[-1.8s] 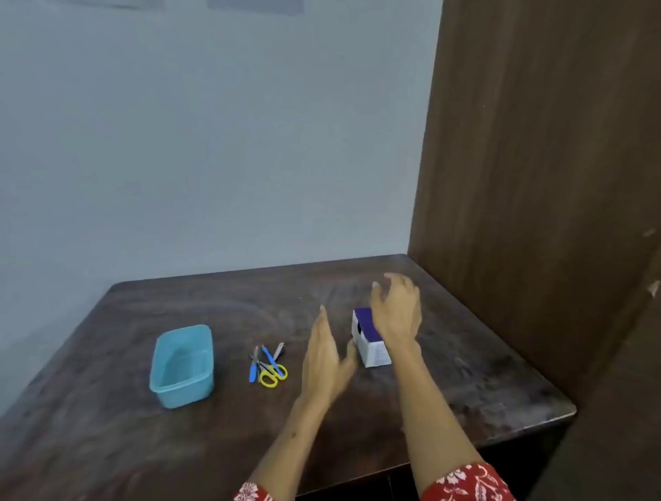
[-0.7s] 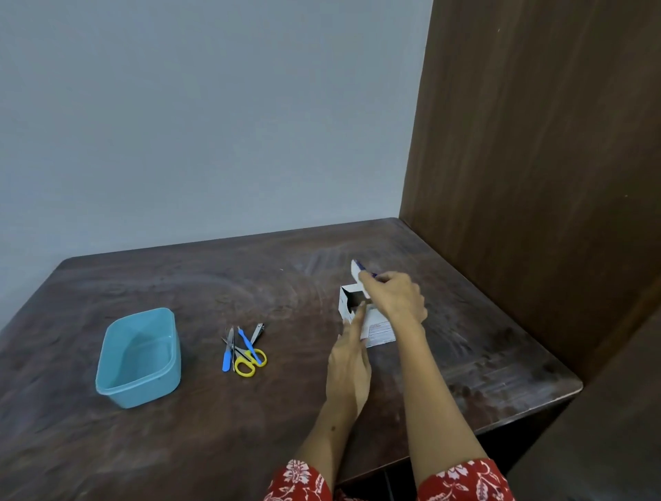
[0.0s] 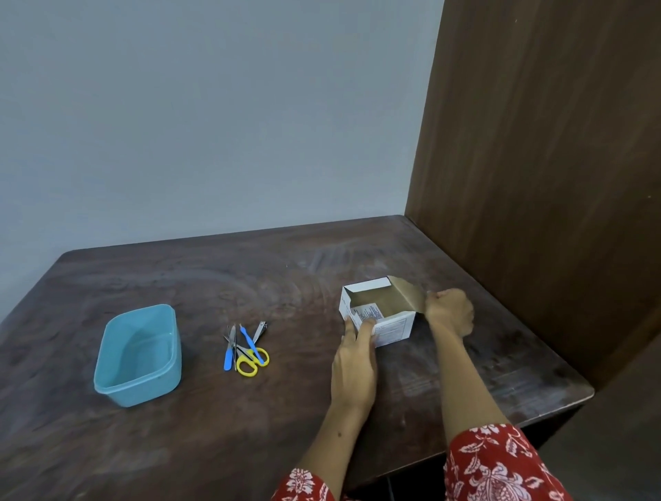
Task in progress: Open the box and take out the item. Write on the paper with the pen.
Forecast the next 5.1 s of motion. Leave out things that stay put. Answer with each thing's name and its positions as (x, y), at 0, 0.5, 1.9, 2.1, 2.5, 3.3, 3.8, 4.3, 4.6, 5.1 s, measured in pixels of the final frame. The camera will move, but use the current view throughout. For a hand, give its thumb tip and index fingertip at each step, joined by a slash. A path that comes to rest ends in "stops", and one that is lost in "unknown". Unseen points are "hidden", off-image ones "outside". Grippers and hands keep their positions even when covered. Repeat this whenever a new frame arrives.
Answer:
small white wipe pad: hidden hidden (373, 296) (375, 290) (421, 266) (399, 286) (385, 298) (383, 293) (342, 289) hidden
left hand: (372, 335)/(374, 320) (372, 335)/(370, 311) (372, 335)/(364, 307) (373, 335)/(365, 306) (372, 336)/(364, 308) (372, 337)/(356, 307) (372, 337)/(358, 314) (361, 341)/(355, 320) (299, 339)/(293, 307) (208, 384)/(217, 354)
right hand: (431, 292)/(438, 297) (380, 308)/(381, 298) (373, 296)/(378, 285) (371, 297)/(373, 292) (430, 270)/(419, 259) (436, 254)/(415, 278) (369, 295)/(375, 289) (375, 292)/(374, 282) (356, 289)/(342, 275) (275, 334)/(267, 342)

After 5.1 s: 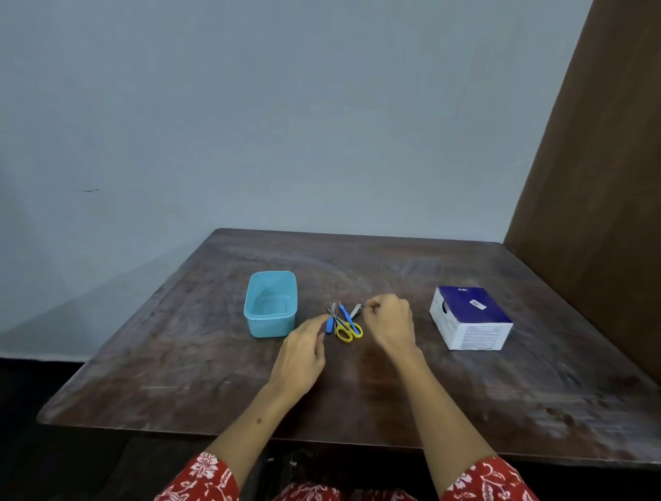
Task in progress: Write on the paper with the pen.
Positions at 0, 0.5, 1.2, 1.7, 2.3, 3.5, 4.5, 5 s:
blue pen-like tool: (347, 316) (346, 313) (330, 283) (345, 288) (354, 295) stops
left hand: (319, 333)/(327, 313) (326, 326)/(335, 302) (331, 299)/(331, 283) (339, 309)/(342, 286) (346, 315)/(351, 296) (346, 318)/(354, 302) (350, 315)/(352, 303) (341, 318)/(348, 307)
right hand: (374, 310)/(365, 316) (356, 316)/(360, 326) (342, 300)/(340, 298) (349, 304)/(343, 297) (359, 300)/(371, 291) (356, 296)/(353, 292) (352, 295)/(351, 296) (351, 296)/(349, 296)

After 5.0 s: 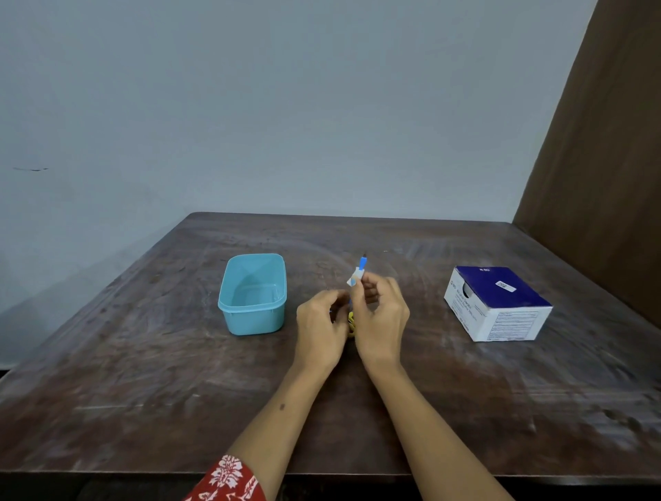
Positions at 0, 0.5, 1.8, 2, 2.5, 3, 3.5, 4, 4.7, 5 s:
small white wipe pad: (355, 277) (349, 284) (368, 271) (353, 279) (355, 278) (357, 278) (359, 277) (357, 277) (351, 284) (349, 286)
right hand: (354, 279)/(352, 279) (348, 283)/(347, 285) (370, 276)/(367, 271) (355, 281)/(353, 278) (355, 281)/(355, 278) (356, 278)/(355, 278) (359, 277)/(358, 277) (356, 279)/(354, 278) (351, 283)/(349, 287) (348, 286)/(345, 291)

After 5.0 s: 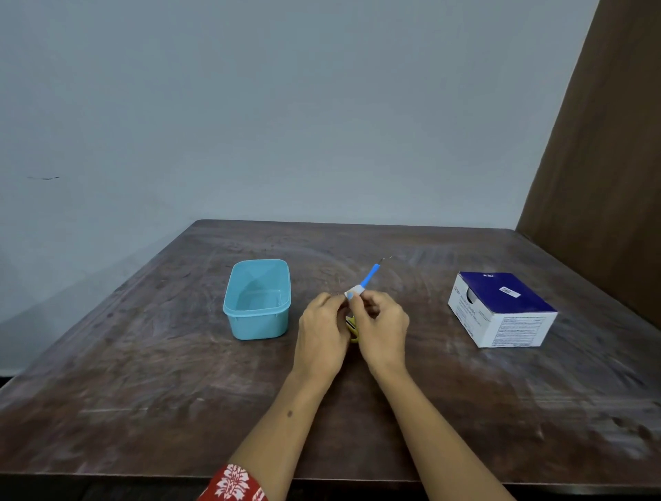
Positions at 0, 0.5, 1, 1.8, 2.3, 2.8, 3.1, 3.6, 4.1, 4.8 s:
small white wipe pad: (354, 291) (354, 291) (368, 280) (361, 287) (354, 293) (363, 285) (356, 289) (384, 275) (381, 277) (364, 285)
right hand: (353, 292)/(350, 297) (353, 291)/(353, 293) (368, 283)/(368, 281) (359, 288)/(359, 289) (353, 291)/(353, 294) (362, 285)/(360, 285) (357, 286)/(356, 290) (381, 278)/(380, 275) (379, 279)/(379, 276) (362, 286)/(361, 285)

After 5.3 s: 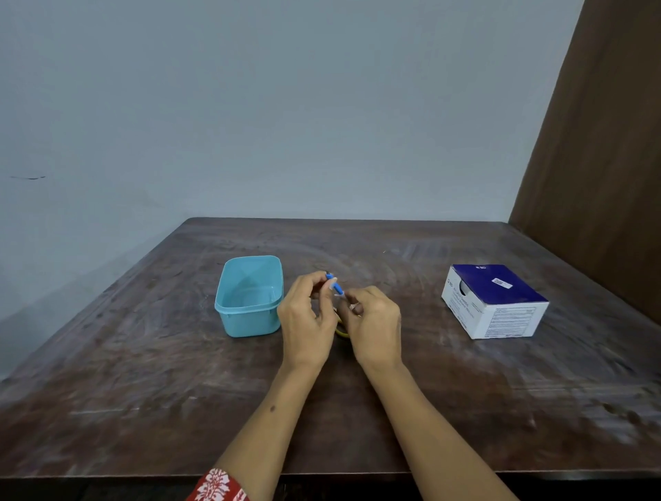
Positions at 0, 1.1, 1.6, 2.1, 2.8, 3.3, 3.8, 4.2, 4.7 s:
small white wipe pad: (355, 307) hidden hidden (351, 305) (353, 281) (341, 283) (351, 282) (376, 272) (373, 273)
blue pen-like tool: (337, 287) (334, 286) (334, 279) (329, 278) (326, 274) (342, 282) (353, 285) (362, 292) (359, 292)
left hand: (326, 281)/(328, 276) (323, 281)/(326, 276) (332, 285)/(332, 276) (326, 282)/(327, 275) (329, 284)/(324, 273) (337, 296)/(344, 284) (344, 302)/(350, 293) stops
right hand: (341, 298)/(342, 294) (344, 304)/(342, 301) (336, 298)/(339, 302) (335, 298)/(335, 294) (349, 284)/(349, 275) (342, 291)/(339, 277) (351, 285)/(351, 280) (375, 276)/(373, 273) (372, 277)/(371, 272)

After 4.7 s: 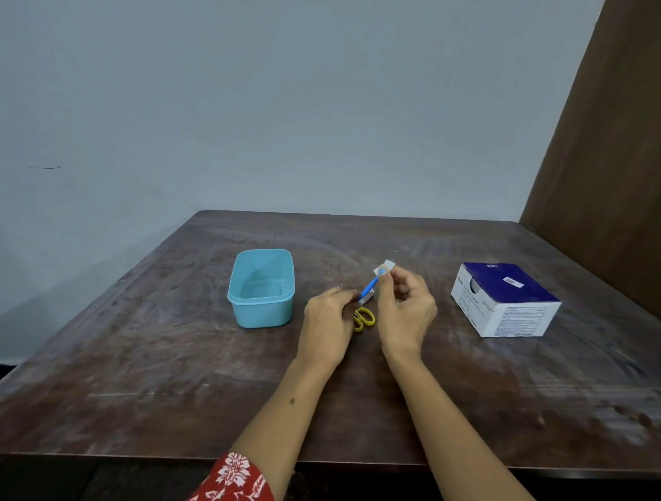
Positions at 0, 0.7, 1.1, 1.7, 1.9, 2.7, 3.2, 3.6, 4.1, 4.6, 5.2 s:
small white wipe pad: (384, 268) (356, 281) (358, 280) (375, 270) (362, 278) (368, 273) (358, 281) (357, 281) (357, 280) (359, 279) (375, 267)
blue pen-like tool: (370, 286) (363, 275) (365, 275) (372, 279) (366, 274) (366, 278) (363, 275) (364, 273) (365, 270) (366, 271) (369, 282)
right hand: (383, 272)/(382, 267) (354, 282)/(357, 283) (356, 280)/(359, 283) (374, 271)/(372, 275) (360, 279)/(361, 281) (365, 275)/(366, 275) (354, 281)/(358, 281) (355, 283)/(356, 282) (354, 282)/(354, 282) (355, 282)/(360, 274) (375, 270)/(377, 265)

